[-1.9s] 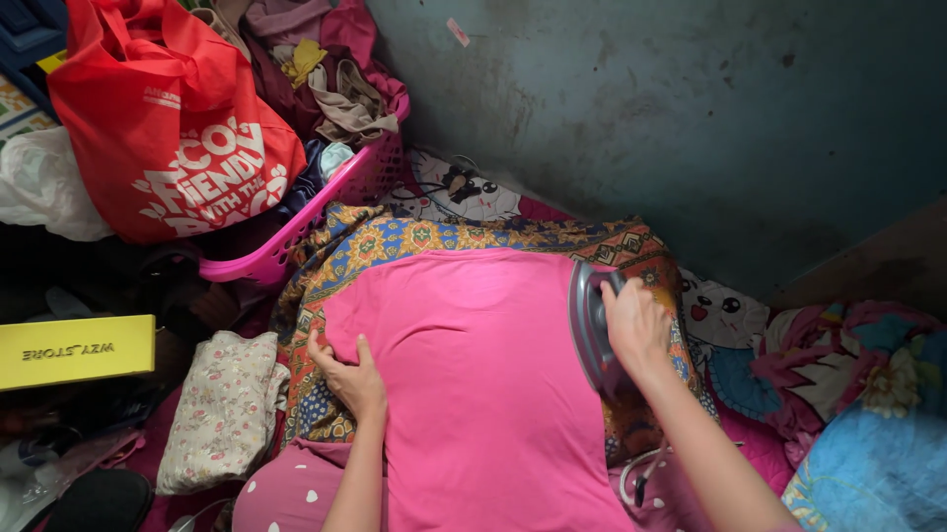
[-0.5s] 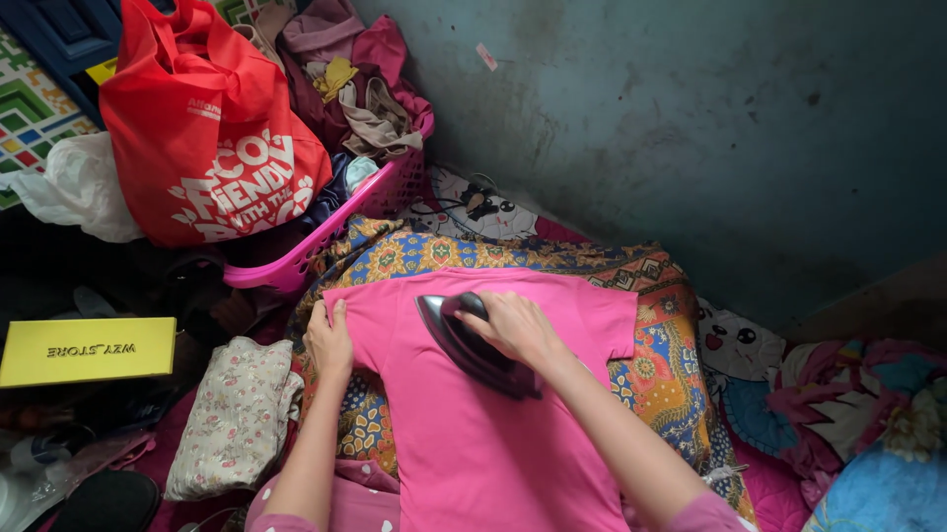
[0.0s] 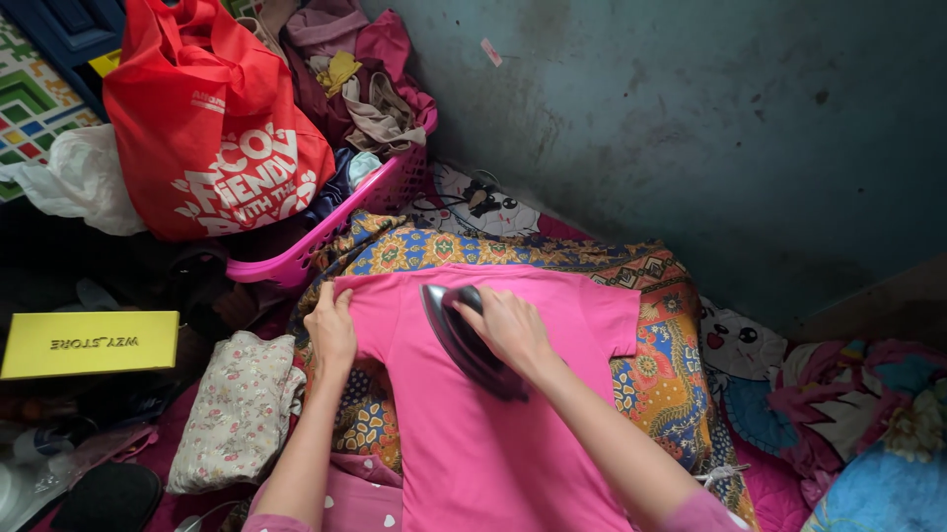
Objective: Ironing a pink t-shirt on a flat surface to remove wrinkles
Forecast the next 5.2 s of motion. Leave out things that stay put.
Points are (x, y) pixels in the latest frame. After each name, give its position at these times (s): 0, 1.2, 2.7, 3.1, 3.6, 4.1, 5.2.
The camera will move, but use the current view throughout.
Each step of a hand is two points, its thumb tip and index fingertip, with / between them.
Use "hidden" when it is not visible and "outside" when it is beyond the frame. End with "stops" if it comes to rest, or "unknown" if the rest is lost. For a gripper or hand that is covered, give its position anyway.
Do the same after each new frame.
dark grey clothes iron: (472, 340) (528, 336) (532, 380) (522, 365) (512, 318) (502, 366) (612, 348)
left hand: (346, 289)/(340, 287) (406, 325)/(406, 313) (418, 341)/(413, 315) stops
right hand: (459, 304)/(481, 302) (516, 305)/(536, 302) (529, 346)/(551, 345) (521, 327)/(546, 338) (506, 270)/(529, 283) (498, 329)/(523, 339) (620, 301)/(651, 317)

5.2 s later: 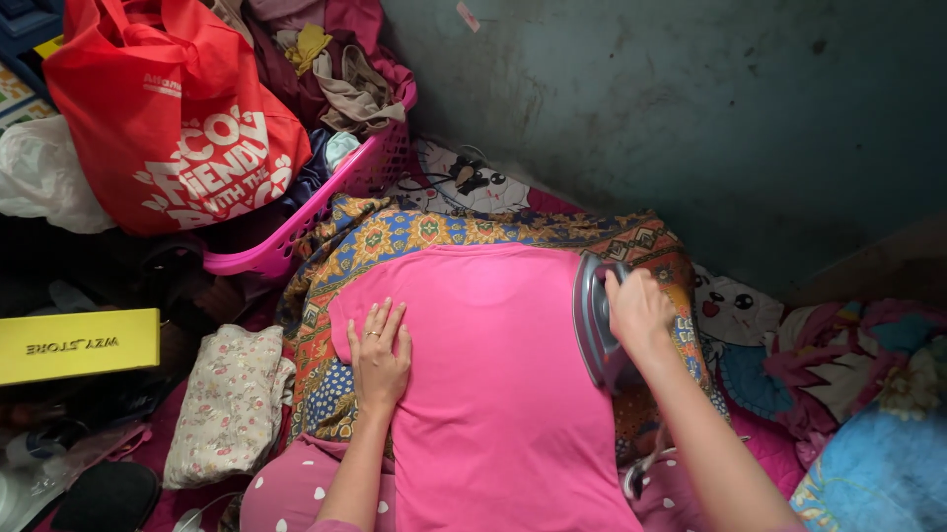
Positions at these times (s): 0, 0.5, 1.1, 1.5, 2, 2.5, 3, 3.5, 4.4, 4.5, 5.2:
dark grey clothes iron: (604, 322) (604, 329) (605, 334) (608, 319) (610, 347) (613, 343) (602, 345) (581, 382) (553, 434) (545, 417) (509, 463)
right hand: (610, 274)/(642, 288) (621, 278)/(632, 292) (619, 285)/(637, 300) (622, 265)/(638, 285) (623, 303)/(644, 318) (628, 295)/(647, 315) (596, 314)/(608, 317) (572, 378)/(592, 361) (532, 478)/(577, 458) (519, 441)/(565, 429) (485, 516)/(530, 488)

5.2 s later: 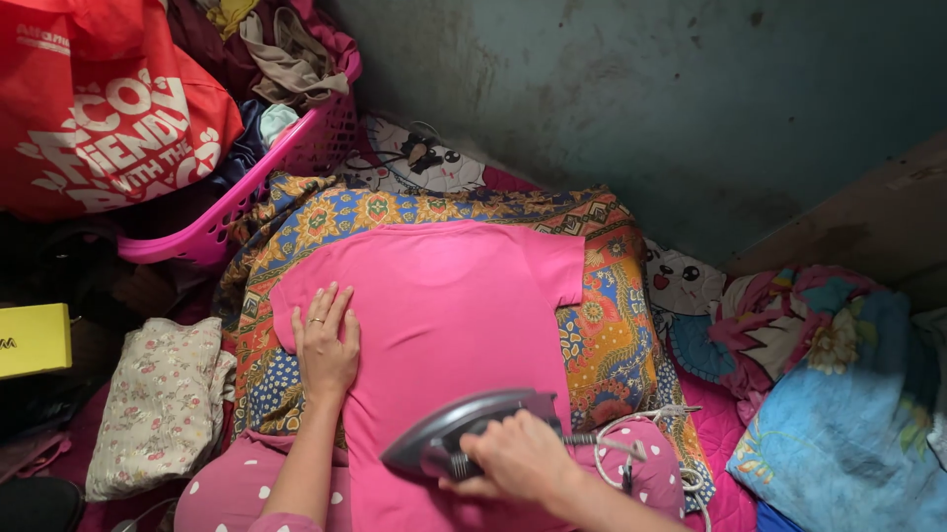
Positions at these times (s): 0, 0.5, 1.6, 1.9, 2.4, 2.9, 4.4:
dark grey clothes iron: (471, 439) (475, 495) (490, 414) (469, 387) (588, 311) (628, 295) (613, 292)
pink t-shirt: (454, 365) (454, 365) (454, 365) (454, 365) (454, 365) (454, 365) (430, 369)
left hand: (353, 314)/(348, 288) (352, 314)/(347, 288) (350, 314)/(345, 289) (350, 314)/(346, 288) (350, 316)/(346, 289) (349, 316)/(345, 290) (538, 396)/(485, 362)
right hand: (446, 493)/(492, 462) (476, 523)/(500, 502) (472, 440)/(518, 420) (447, 400)/(496, 386) (571, 263)/(607, 277) (629, 241)/(647, 281) (519, 317)/(533, 285)

